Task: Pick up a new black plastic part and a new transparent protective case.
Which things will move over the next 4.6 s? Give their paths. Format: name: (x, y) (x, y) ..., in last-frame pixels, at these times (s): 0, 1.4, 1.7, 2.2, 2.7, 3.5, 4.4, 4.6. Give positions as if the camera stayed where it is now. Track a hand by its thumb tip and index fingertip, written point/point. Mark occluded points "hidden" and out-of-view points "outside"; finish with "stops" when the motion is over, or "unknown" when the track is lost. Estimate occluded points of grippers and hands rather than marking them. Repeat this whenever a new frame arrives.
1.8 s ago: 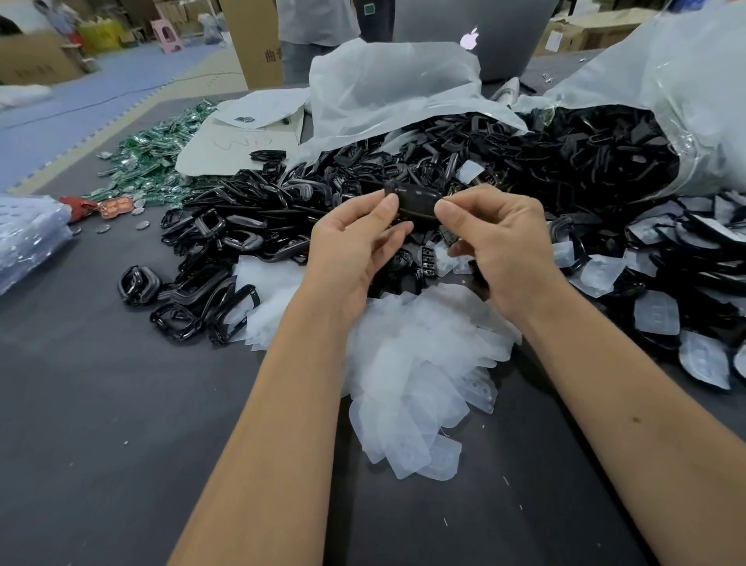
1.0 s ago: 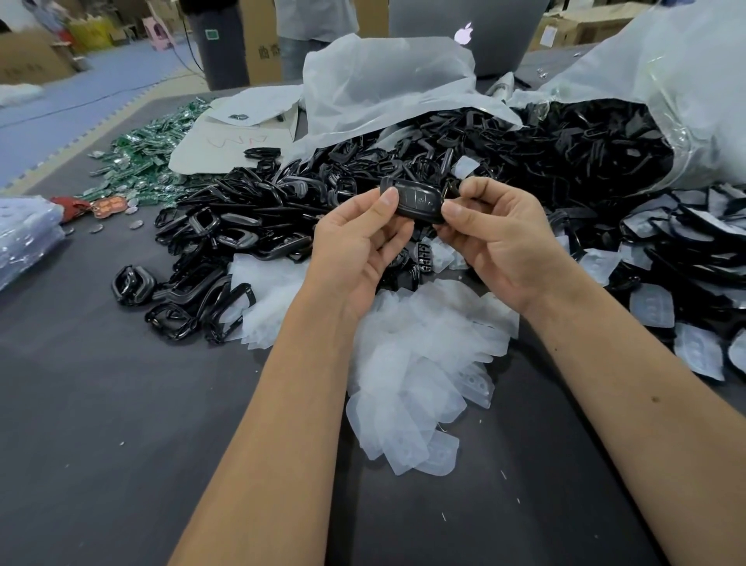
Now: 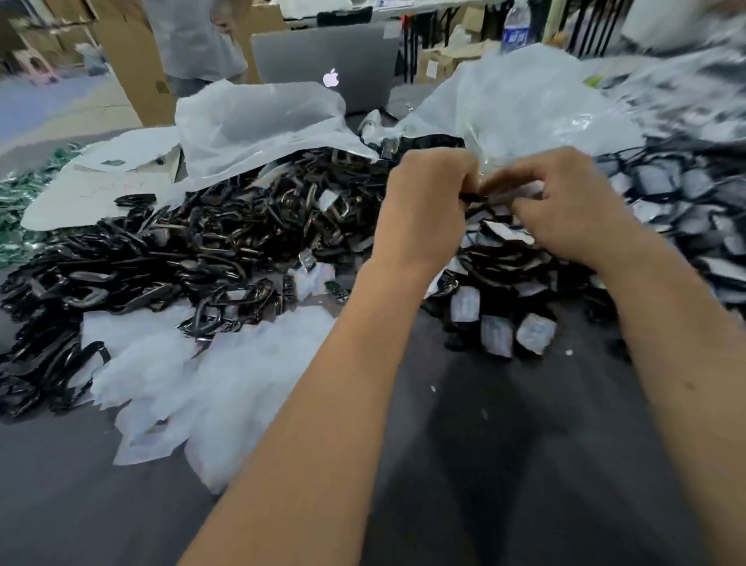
black plastic key fob shell: hidden (249, 268) (230, 282) (252, 247) (237, 254) (238, 254) (254, 264) (256, 265)
small black button insert: hidden hidden hidden (289, 244) (281, 253) (284, 236) (267, 261) (265, 263)
left hand: (438, 209)/(458, 202) (254, 276)/(255, 259) (245, 289)/(246, 288) (257, 263)/(253, 234) (235, 242)/(241, 255) (213, 254)/(227, 234) (250, 260)/(242, 267) (249, 257)/(243, 264)
right hand: (524, 204)/(473, 189) (341, 264)/(324, 259) (282, 250)/(288, 254) (286, 242)/(307, 248) (271, 269)/(288, 247) (294, 240)/(278, 236) (281, 254)/(286, 259) (278, 257)/(283, 262)

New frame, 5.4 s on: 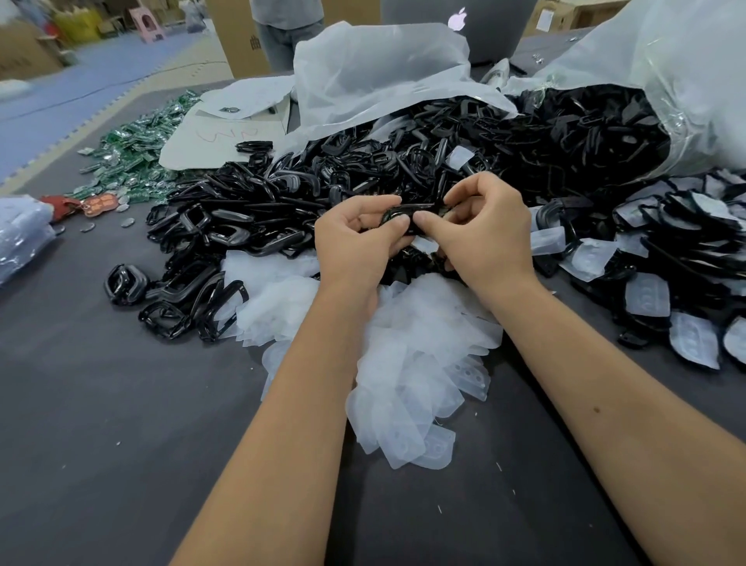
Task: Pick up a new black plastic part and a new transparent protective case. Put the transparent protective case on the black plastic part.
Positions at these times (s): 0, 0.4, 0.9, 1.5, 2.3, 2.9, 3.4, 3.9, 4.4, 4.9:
black plastic key fob shell: (410, 215) (412, 213) (409, 215) (397, 211) (353, 188) (378, 217) (369, 208) (408, 212) (409, 207) (386, 196)
small black button insert: (413, 218) (413, 217) (410, 219) (400, 212) (359, 186) (384, 217) (376, 207) (414, 213) (416, 207) (393, 194)
translucent silicone cover: hidden hidden hidden hidden (395, 254) (419, 225) (426, 216) (404, 191) (421, 192) (437, 194)
left hand: (404, 227)/(400, 208) (405, 226)/(402, 211) (397, 229)/(397, 217) (384, 222)/(385, 208) (351, 203)/(340, 192) (367, 229)/(364, 213) (361, 219)/(359, 205) (401, 216)/(404, 201) (401, 213)/(404, 194) (380, 210)/(372, 190)
right hand: (418, 213)/(444, 209) (416, 224)/(423, 220) (412, 223)/(439, 209) (414, 221)/(442, 210) (395, 247)/(405, 252) (421, 211)/(414, 218) (433, 202)/(427, 210) (409, 220)/(388, 214) (415, 220)/(394, 178) (427, 197)/(440, 192)

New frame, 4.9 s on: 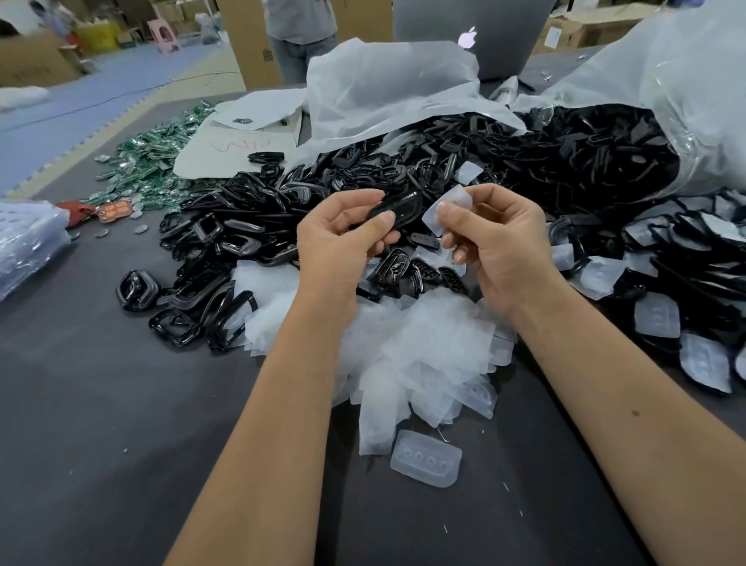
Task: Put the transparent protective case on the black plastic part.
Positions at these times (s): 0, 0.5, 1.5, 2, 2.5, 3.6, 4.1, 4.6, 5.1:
black plastic key fob shell: (396, 210) (410, 221) (418, 228) (418, 232) (418, 233) (418, 234) (423, 232) (422, 232) (417, 238)
translucent silicone cover: (446, 210) (423, 219) (419, 229) (419, 233) (419, 234) (419, 235) (422, 234) (421, 236) (417, 241)
left hand: (390, 223)/(383, 204) (402, 232)/(401, 213) (408, 235)/(415, 215) (412, 236)/(417, 219) (414, 238)/(417, 221) (413, 235)/(411, 224) (406, 231)/(410, 224) (417, 242)/(414, 226) (407, 245)/(411, 226)
right hand: (437, 213)/(449, 208) (436, 209)/(432, 208) (431, 214)/(443, 223) (427, 214)/(445, 225) (427, 211)/(454, 223) (431, 224)/(432, 227) (432, 233)/(437, 227) (427, 235)/(439, 229) (434, 230)/(438, 225)

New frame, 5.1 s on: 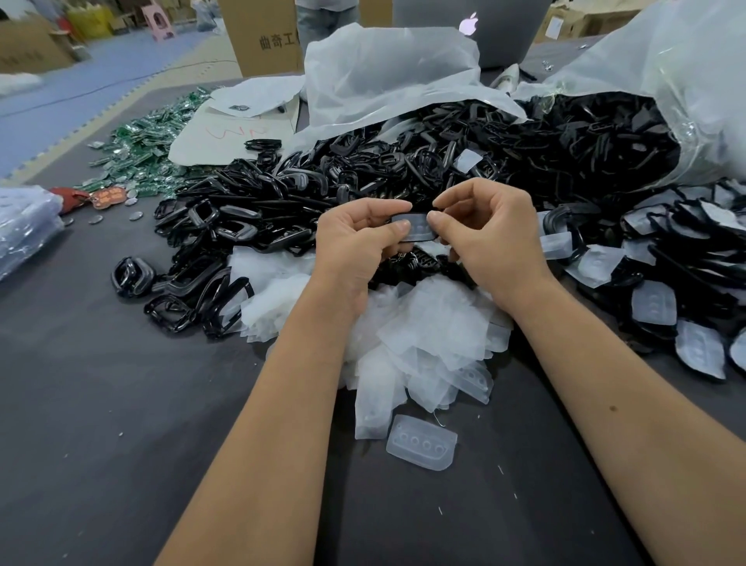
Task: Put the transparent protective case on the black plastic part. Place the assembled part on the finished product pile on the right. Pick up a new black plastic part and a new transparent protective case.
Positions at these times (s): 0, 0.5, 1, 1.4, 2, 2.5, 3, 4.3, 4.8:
black plastic key fob shell: (415, 225) (395, 203) (405, 198) (411, 207) (557, 193) (737, 197) hidden hidden hidden
black plastic key fob shell: hidden hidden hidden hidden hidden hidden hidden (384, 209) (377, 225)
left hand: (405, 232)/(409, 213) (369, 189)/(396, 210) (385, 198)/(390, 197) (390, 204)/(396, 198) (525, 204)/(538, 193) (699, 208)/(707, 218) (525, 200)/(527, 197) (389, 218)/(391, 201) (373, 233)/(383, 214)
right hand: (432, 217)/(437, 212) (416, 214)/(415, 210) (430, 215)/(420, 193) (429, 227)/(429, 198) (608, 204)/(550, 188) outside/(704, 206) (582, 201)/(543, 192) (437, 255)/(452, 249) (470, 222)/(473, 219)

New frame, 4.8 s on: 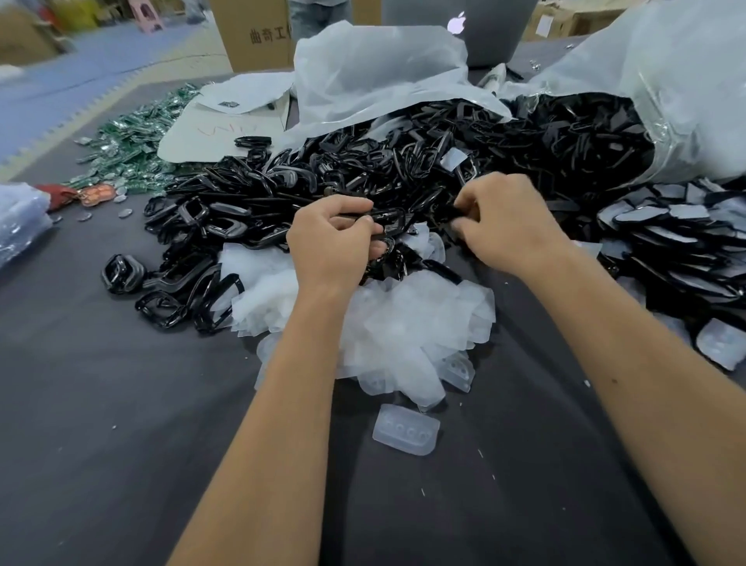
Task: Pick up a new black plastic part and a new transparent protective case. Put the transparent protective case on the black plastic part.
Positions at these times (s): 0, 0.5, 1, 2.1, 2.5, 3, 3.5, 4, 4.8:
black plastic key fob shell: (365, 221) (392, 222) (395, 223) (406, 218) (408, 213) (376, 208) (366, 209) (351, 192) (364, 194)
small black button insert: hidden (418, 205) (416, 203) (408, 221) (409, 215) (380, 209) (371, 210) (356, 192) (369, 194)
left hand: (362, 228)/(371, 210) (370, 236)/(386, 206) (373, 238)/(383, 214) (394, 226)/(393, 211) (398, 226)/(393, 214) (375, 221)/(372, 207) (353, 217)/(354, 200) (342, 205)/(337, 188) (352, 208)/(347, 192)
right hand: (456, 218)/(459, 215) (422, 218)/(428, 204) (424, 215)/(433, 212) (415, 217)/(437, 204) (409, 223)/(414, 222) (399, 222)/(433, 197) (379, 387)/(385, 374) (357, 325)/(365, 283) (405, 213)/(403, 218)

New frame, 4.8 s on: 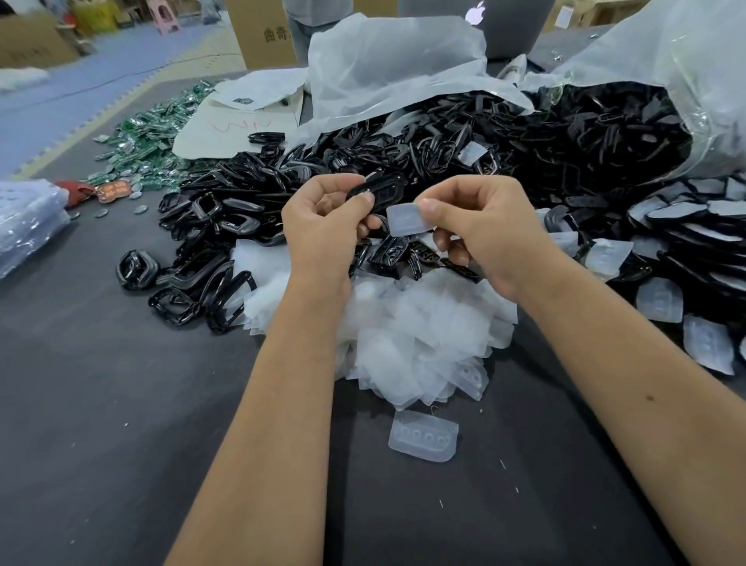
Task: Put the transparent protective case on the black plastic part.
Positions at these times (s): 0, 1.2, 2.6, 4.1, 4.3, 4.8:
black plastic key fob shell: (379, 190) (405, 218) (413, 210) (423, 214) stops
left hand: (366, 205)/(362, 188) (387, 234)/(415, 199) (404, 219)/(404, 201) (410, 217)/(406, 208) stops
right hand: (422, 210)/(420, 216) (433, 198)/(445, 208) (426, 200)/(436, 208) (422, 210)/(434, 217) (426, 204)/(433, 216) (430, 204)/(439, 208)

